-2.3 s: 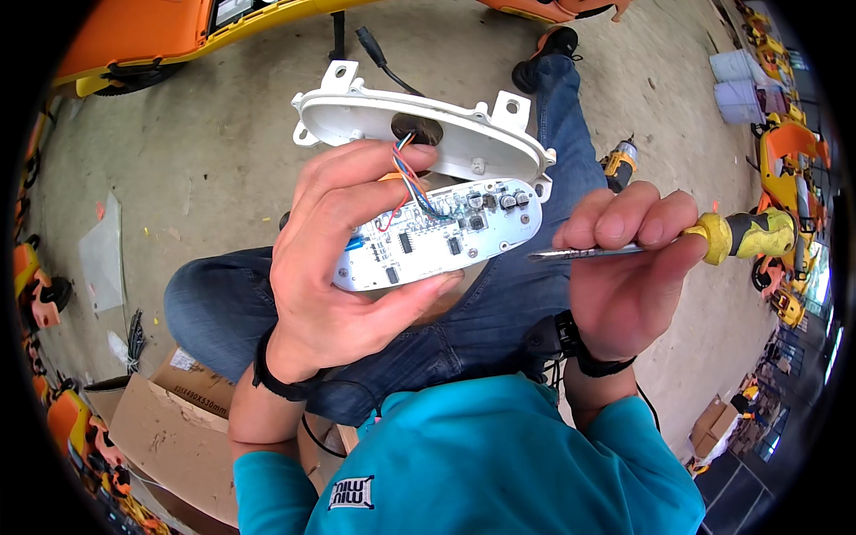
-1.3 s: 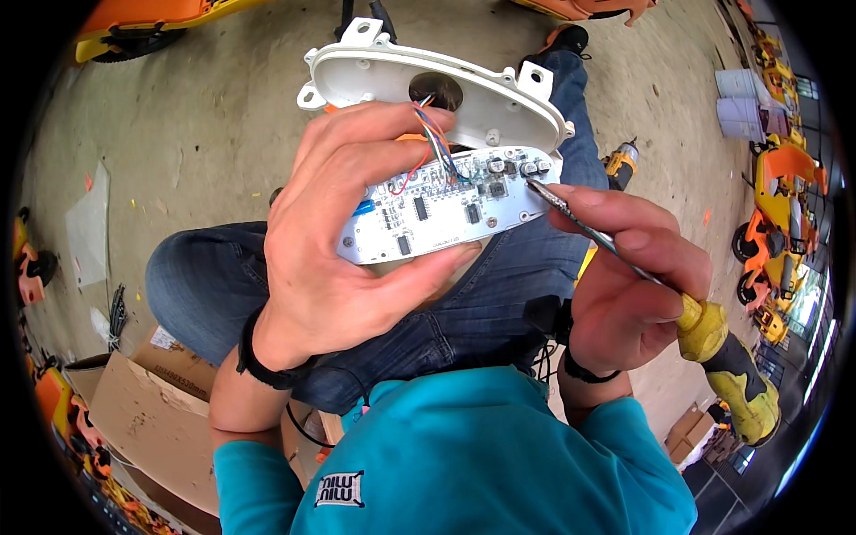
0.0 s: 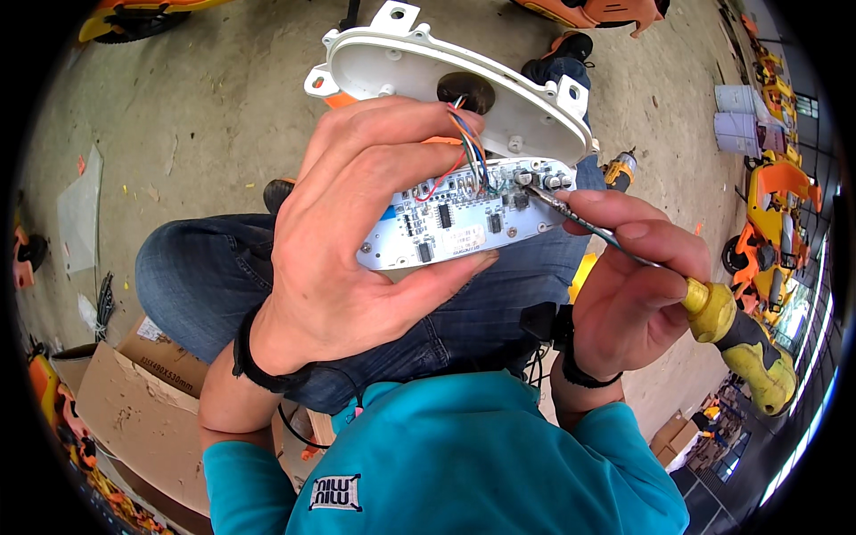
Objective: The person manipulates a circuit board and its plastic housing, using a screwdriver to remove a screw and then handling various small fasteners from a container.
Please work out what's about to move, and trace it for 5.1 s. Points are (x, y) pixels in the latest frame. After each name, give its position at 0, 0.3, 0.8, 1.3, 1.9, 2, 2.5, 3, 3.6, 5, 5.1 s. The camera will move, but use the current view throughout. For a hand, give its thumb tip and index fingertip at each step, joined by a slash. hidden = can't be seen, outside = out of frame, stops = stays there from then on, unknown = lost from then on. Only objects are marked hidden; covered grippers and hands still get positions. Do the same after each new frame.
yellow and black screwdriver: (689, 294) (688, 281) (691, 265) (698, 261) (694, 264) (696, 258) (696, 234) (706, 270) (668, 279) (663, 289) (660, 288)
right hand: (671, 324)/(629, 231) (673, 304)/(625, 221) (687, 273)/(621, 206) (691, 266)/(629, 201) (679, 266)/(623, 203) (680, 262)/(626, 199) (685, 238)/(623, 195) (688, 276)/(642, 218) (615, 277)/(599, 210) (601, 282)/(596, 216) (599, 283)/(594, 217)

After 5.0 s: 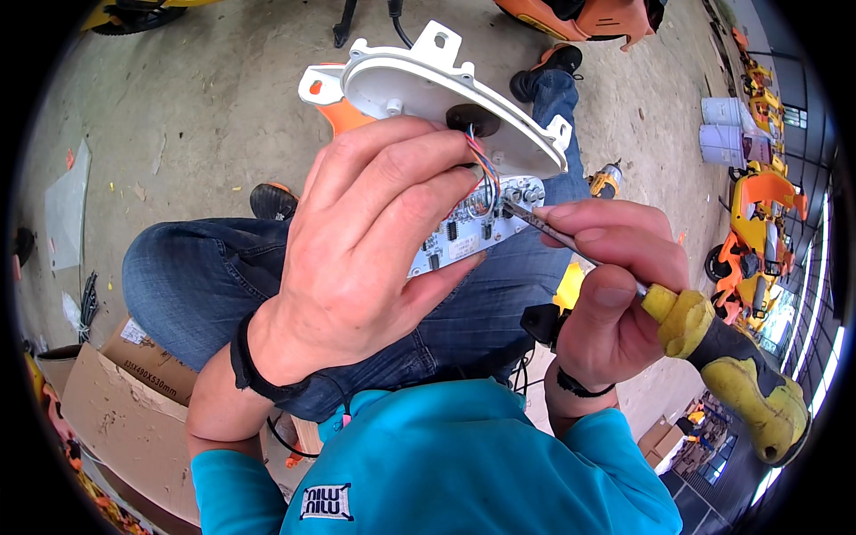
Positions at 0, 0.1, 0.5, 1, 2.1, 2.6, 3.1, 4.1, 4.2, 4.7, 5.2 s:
white circuit board wired to its plastic housing: (464, 221) (464, 221) (464, 222) (465, 223) (463, 219) (456, 204) (439, 192) (443, 184) (445, 184) (463, 203) (462, 210)
yellow and black screwdriver: (653, 298) (650, 298) (646, 300) (654, 295) (686, 290) (657, 294) (646, 300) (681, 304) (685, 305) (700, 294) (689, 285)
right hand: (595, 293)/(588, 229) (592, 294)/(586, 230) (581, 287)/(580, 236) (601, 289)/(589, 231) (661, 286)/(621, 232) (602, 285)/(591, 245) (592, 301)/(581, 246) (654, 321)/(626, 241) (656, 323)/(627, 242) (677, 325)/(631, 249) (658, 309)/(617, 238)

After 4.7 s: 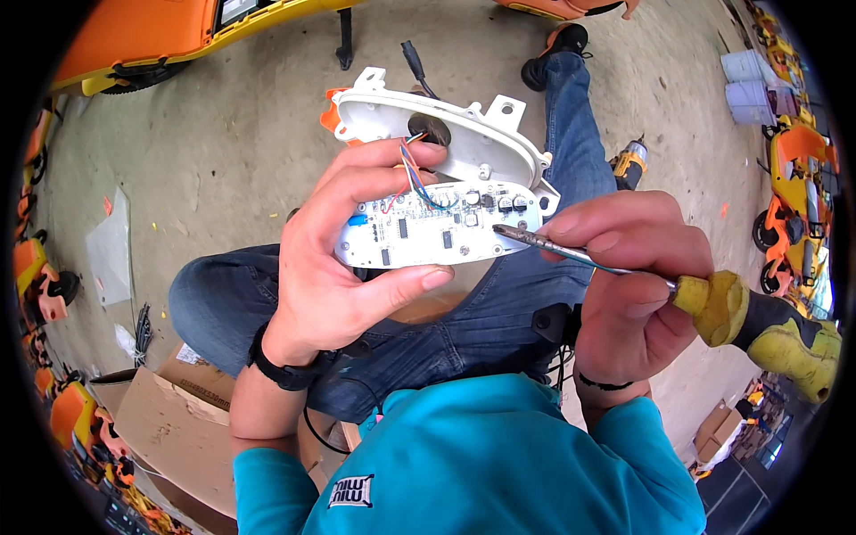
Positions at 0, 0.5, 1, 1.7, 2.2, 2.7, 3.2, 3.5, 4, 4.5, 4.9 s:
white circuit board wired to its plastic housing: (436, 215) (439, 222) (438, 222) (438, 225) (439, 220) (436, 215) (216, 126) (205, 130) (238, 123) (245, 126) (252, 126)
yellow and black screwdriver: (682, 290) (664, 281) (652, 281) (656, 283) (642, 278) (607, 253) (558, 113) (493, 169) (452, 199) (447, 192) (447, 192)
orange plastic cover panel: (333, 114) (333, 114) (333, 114) (333, 114) (333, 114) (333, 114) (333, 114) (333, 114) (333, 114) (333, 114) (391, 108)
left hand: (442, 274)/(424, 180) (442, 276)/(430, 186) (441, 277)/(430, 189) (442, 280)/(433, 189) (438, 269)/(431, 186) (437, 251)/(429, 181) (235, 149)/(193, 101) (218, 145)/(179, 99) (251, 149)/(206, 102) (268, 156)/(220, 109) (274, 160)/(227, 117)
right hand: (641, 332)/(602, 243) (618, 314)/(585, 233) (601, 310)/(579, 232) (603, 314)/(581, 236) (630, 298)/(595, 227) (636, 247)/(598, 205) (542, 108)/(527, 126) (474, 172)/(471, 184) (447, 214)/(452, 223) (461, 123)/(465, 110) (458, 120)/(458, 119)

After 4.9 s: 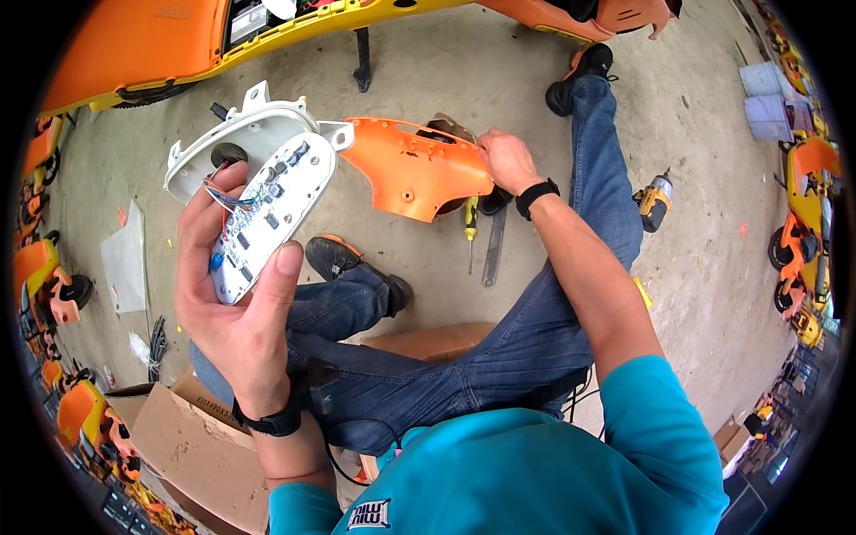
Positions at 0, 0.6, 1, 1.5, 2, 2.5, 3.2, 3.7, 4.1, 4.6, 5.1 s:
white circuit board wired to its plastic housing: (265, 203) (270, 204) (281, 201) (290, 196) (303, 192) (314, 195) (309, 196) (311, 198) (315, 201) (300, 200) (283, 215)
orange plastic cover panel: (417, 169) (487, 92) (495, 89) (495, 96) (493, 104) (484, 115) stops
left hand: (293, 244)/(236, 189) (300, 247)/(242, 187) (304, 240)/(251, 187) (314, 235)/(257, 183) (318, 236)/(267, 171) (329, 234)/(256, 172) (321, 245)/(250, 175) (317, 245)/(249, 171) (321, 249)/(258, 174) (305, 244)/(242, 175) (259, 270)/(205, 205)
right hand: (481, 151)/(481, 149) (539, 122)/(541, 122) (542, 123)/(545, 123) (541, 126)/(543, 125) (544, 121)/(550, 114) (451, 183)/(446, 181) (436, 240)/(434, 236) (432, 242)/(432, 237) (411, 206)/(419, 189) (436, 214)/(443, 214) (445, 162)/(430, 149)

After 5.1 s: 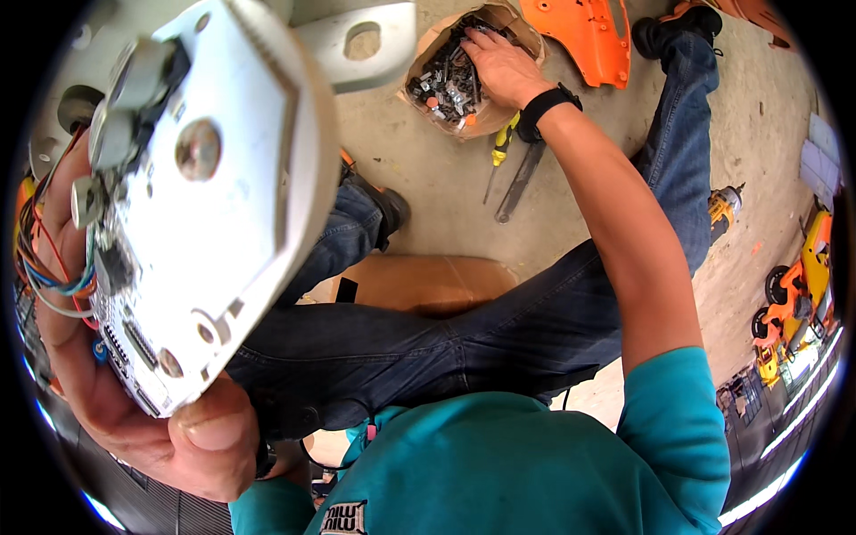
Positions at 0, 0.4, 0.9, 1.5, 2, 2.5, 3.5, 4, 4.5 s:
white circuit board wired to its plastic housing: (181, 207) (193, 222) (184, 230) (182, 235) (176, 255) (172, 234) (201, 229) (208, 214) (213, 221)
left hand: (150, 409)/(60, 229) (205, 413)/(82, 173) (206, 400)/(80, 183) (211, 401)/(90, 182) (200, 405)/(88, 187) (155, 413)/(60, 277) (202, 388)/(103, 162) (218, 387)/(106, 162) (209, 393)/(97, 170)
right hand: (485, 61)/(469, 39) (506, 105)/(501, 103) (480, 109)/(474, 103) (491, 67)/(495, 56) (478, 93)/(475, 94) (533, 44)/(523, 38) (486, 48)/(490, 46) (482, 58)/(481, 53) (491, 78)/(474, 71)

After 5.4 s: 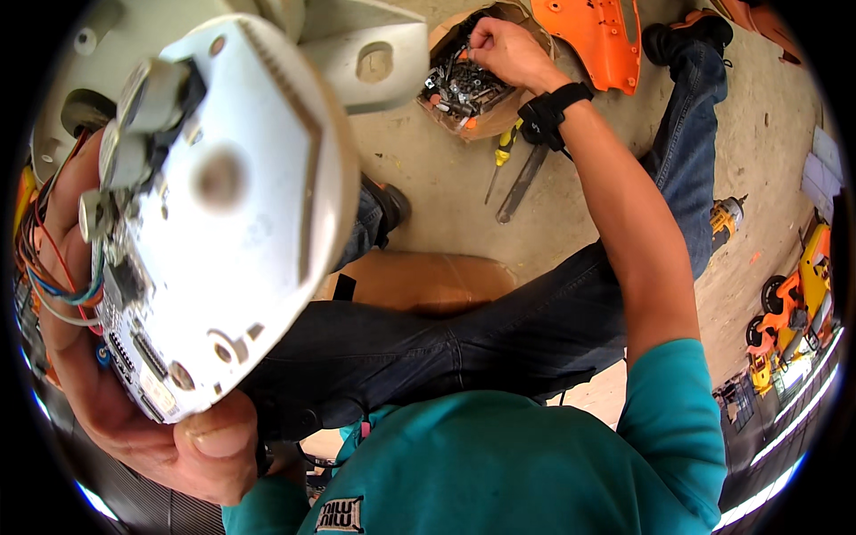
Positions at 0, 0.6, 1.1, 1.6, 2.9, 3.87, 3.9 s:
white circuit board wired to its plastic housing: (201, 221) (169, 225) (159, 231) (183, 230) (167, 234) (187, 248) (189, 247)
left hand: (208, 419)/(79, 176) (175, 433)/(75, 198) (182, 425)/(82, 196) (200, 426)/(88, 178) (178, 418)/(84, 203) (194, 418)/(85, 221) (196, 415)/(87, 216)
right hand: (471, 53)/(478, 48) (401, 205)/(405, 205) (410, 203)/(415, 201) (448, 93)/(443, 78) (542, 46)/(547, 46) (495, 65)/(486, 58) (499, 61)/(491, 55)

